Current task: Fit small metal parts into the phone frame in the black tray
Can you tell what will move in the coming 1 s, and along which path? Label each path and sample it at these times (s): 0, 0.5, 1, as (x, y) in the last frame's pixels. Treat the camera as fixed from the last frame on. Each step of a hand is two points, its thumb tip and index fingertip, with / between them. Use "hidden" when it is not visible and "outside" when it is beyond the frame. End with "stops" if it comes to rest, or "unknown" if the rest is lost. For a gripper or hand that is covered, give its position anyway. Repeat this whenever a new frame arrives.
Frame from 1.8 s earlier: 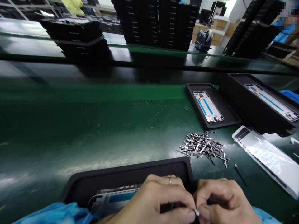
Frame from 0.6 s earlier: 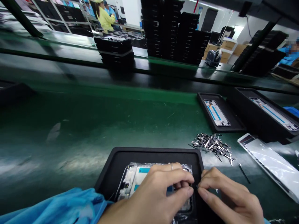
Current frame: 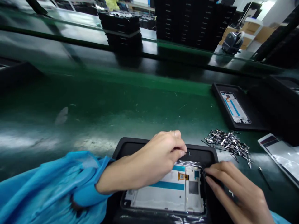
left hand: (181, 148)/(184, 162) (183, 165)/(182, 172) (186, 172)/(182, 175)
right hand: (213, 180)/(206, 177) (201, 207)/(197, 184) (200, 191)/(194, 184)

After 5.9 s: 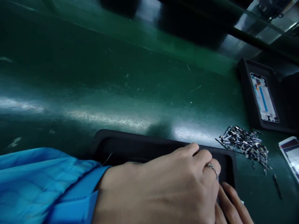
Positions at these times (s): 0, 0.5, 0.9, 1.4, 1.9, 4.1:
left hand: (204, 187)/(196, 191) (196, 182)/(199, 183) (198, 180)/(201, 184) (193, 173)/(200, 177) (202, 184)/(201, 182) (197, 184)/(205, 169)

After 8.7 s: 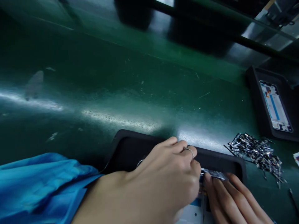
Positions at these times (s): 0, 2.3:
left hand: (190, 182)/(187, 183) (190, 171)/(196, 190)
right hand: (216, 200)/(201, 182) (232, 207)/(210, 183)

